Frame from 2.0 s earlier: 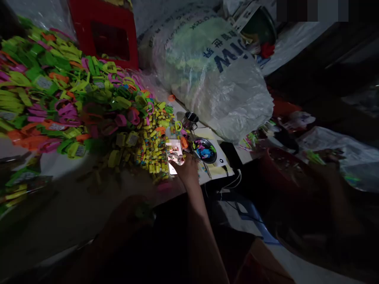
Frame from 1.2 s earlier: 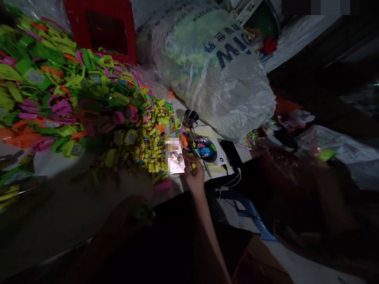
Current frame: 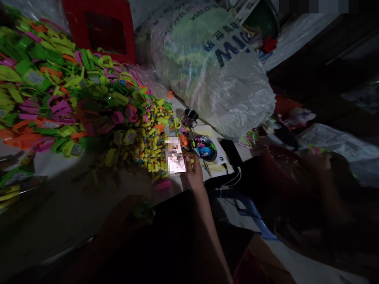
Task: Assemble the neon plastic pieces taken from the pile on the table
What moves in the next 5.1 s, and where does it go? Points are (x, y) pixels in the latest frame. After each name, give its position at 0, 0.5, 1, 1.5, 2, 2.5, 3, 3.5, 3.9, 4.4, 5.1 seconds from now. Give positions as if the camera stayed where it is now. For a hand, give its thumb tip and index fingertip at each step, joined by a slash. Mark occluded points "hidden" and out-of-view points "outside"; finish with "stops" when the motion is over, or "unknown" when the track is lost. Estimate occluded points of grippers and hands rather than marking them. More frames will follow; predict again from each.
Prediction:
green plastic frame: (143, 211) (143, 212) (142, 211) (142, 212) (136, 205) (124, 199) (117, 235) (116, 243) (118, 235) outside hidden
small yellow insert with metal blade: (192, 161) (192, 154) hidden hidden hidden hidden (147, 241) (134, 246) hidden hidden hidden
left hand: (145, 215)/(143, 199) (145, 217)/(143, 199) (145, 209)/(144, 198) (143, 203)/(143, 195) (142, 212)/(138, 195) (134, 209)/(128, 194) (131, 249)/(120, 226) (129, 252)/(118, 229) (127, 244)/(121, 227) outside (72, 195)/(96, 180)
right hand: (187, 157)/(185, 155) (187, 152)/(187, 154) (169, 159)/(179, 154) (167, 158)/(179, 152) (174, 154)/(180, 155) (150, 208)/(150, 204) (143, 241)/(142, 236) (137, 248)/(134, 246) (133, 243)/(131, 245) (142, 199)/(140, 189) (118, 196)/(114, 189)

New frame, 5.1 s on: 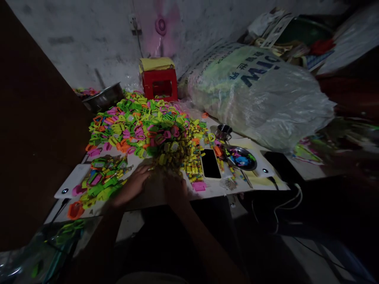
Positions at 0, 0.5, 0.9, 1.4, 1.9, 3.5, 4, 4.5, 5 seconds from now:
yellow plastic frame: hidden (156, 170) (159, 180) (163, 189) (164, 195) hidden hidden hidden hidden
small yellow insert with metal blade: hidden hidden (174, 178) (178, 190) (176, 196) hidden hidden hidden hidden
left hand: (144, 177)/(155, 172) (155, 174)/(159, 170) (158, 173)/(162, 175) (173, 195)/(168, 182) (173, 204)/(169, 187) unknown
right hand: (167, 186)/(164, 181) (167, 189)/(163, 184) (174, 180)/(171, 176) (179, 193)/(178, 187) (179, 196)/(178, 194) (157, 182)/(157, 183) (163, 183)/(162, 183) (161, 183)/(158, 175) (166, 181)/(164, 179)

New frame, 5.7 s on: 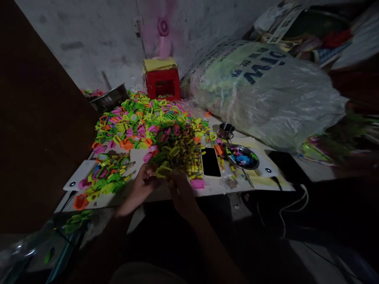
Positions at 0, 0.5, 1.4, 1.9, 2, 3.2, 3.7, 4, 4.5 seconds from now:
yellow plastic frame: (163, 172) (168, 192) (153, 199) (155, 198) (155, 198) hidden hidden hidden hidden
small yellow insert with metal blade: (171, 181) (181, 191) (161, 206) (164, 200) (165, 200) hidden hidden hidden hidden
yellow plastic frame: hidden hidden hidden hidden hidden hidden (161, 180) (161, 184) (155, 186)
left hand: (164, 179)/(156, 171) (174, 201)/(173, 183) (162, 200)/(163, 194) (161, 199)/(161, 193) (161, 199)/(161, 193) (149, 169)/(156, 163) (157, 183)/(155, 183) (159, 188)/(155, 182) (158, 192)/(157, 179)
right hand: (171, 184)/(166, 174) (182, 192)/(179, 186) (164, 210)/(166, 204) (163, 202)/(169, 198) (164, 202)/(169, 197) (160, 183)/(158, 179) (165, 184)/(166, 173) (166, 186)/(163, 180) (169, 186)/(167, 185)

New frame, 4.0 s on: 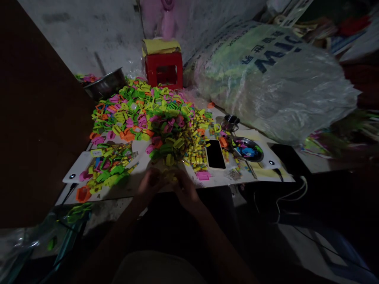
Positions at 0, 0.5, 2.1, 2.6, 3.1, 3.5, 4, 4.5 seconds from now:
yellow plastic frame: hidden hidden hidden (170, 162) (167, 173) (166, 176) (156, 182) hidden
left hand: (167, 180)/(161, 175) (166, 185)/(164, 171) (155, 161)/(153, 151) (170, 164)/(169, 160) (173, 182)/(170, 167) (173, 185)/(170, 170) (163, 182)/(160, 174) unknown
right hand: (174, 178)/(170, 172) (178, 179)/(175, 177) (173, 172)/(172, 169) (180, 171)/(178, 166) (184, 180)/(182, 175) (183, 182)/(179, 177) (166, 187)/(168, 186) (175, 170)/(175, 169)

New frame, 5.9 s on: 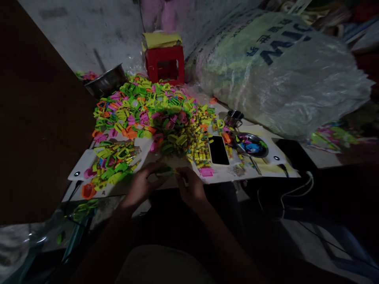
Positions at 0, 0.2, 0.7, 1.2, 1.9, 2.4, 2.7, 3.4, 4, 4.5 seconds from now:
green plastic frame: (163, 171) (163, 173) (158, 177) (96, 159) hidden hidden hidden hidden hidden hidden
pink plastic frame: (153, 148) (153, 148) (153, 148) (153, 148) (154, 149) (162, 165) (163, 168) (160, 167) (162, 167) (165, 167)
left hand: (165, 177)/(166, 165) (165, 176)/(164, 166) (159, 175)/(157, 170) (103, 156)/(96, 153) (157, 151)/(155, 153) (166, 169)/(163, 158) (166, 175)/(160, 164) (165, 174)/(157, 163) (169, 174)/(167, 164) (169, 173)/(171, 171)
right hand: (178, 174)/(175, 172) (176, 176)/(173, 173) (164, 180)/(167, 175) (185, 167)/(183, 162) (174, 171)/(180, 171) (177, 173)/(175, 173) (179, 174)/(175, 169) stops

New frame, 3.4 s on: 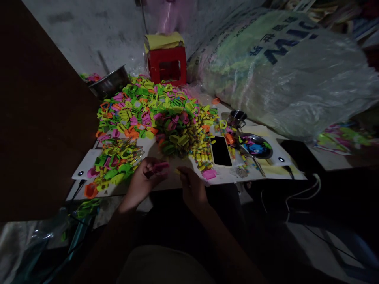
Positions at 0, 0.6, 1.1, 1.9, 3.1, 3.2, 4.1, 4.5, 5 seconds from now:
pink plastic frame: (160, 167) (162, 168) (164, 168) (164, 180) hidden hidden hidden hidden hidden
green plastic frame: hidden hidden hidden hidden hidden hidden (162, 160) (165, 172) (166, 173)
small yellow insert with metal blade: hidden hidden hidden hidden hidden hidden (170, 175) (180, 171) (178, 172)
left hand: (166, 175)/(159, 164) (170, 174)/(168, 164) (170, 173)/(172, 171) (169, 182)/(169, 181) unknown
right hand: (182, 174)/(176, 169) (184, 174)/(177, 168) (183, 175)/(176, 169) (173, 184)/(175, 185) (184, 168)/(180, 163) (182, 169)/(178, 166) (174, 177)/(170, 173) (182, 173)/(180, 170) (181, 174)/(178, 174)

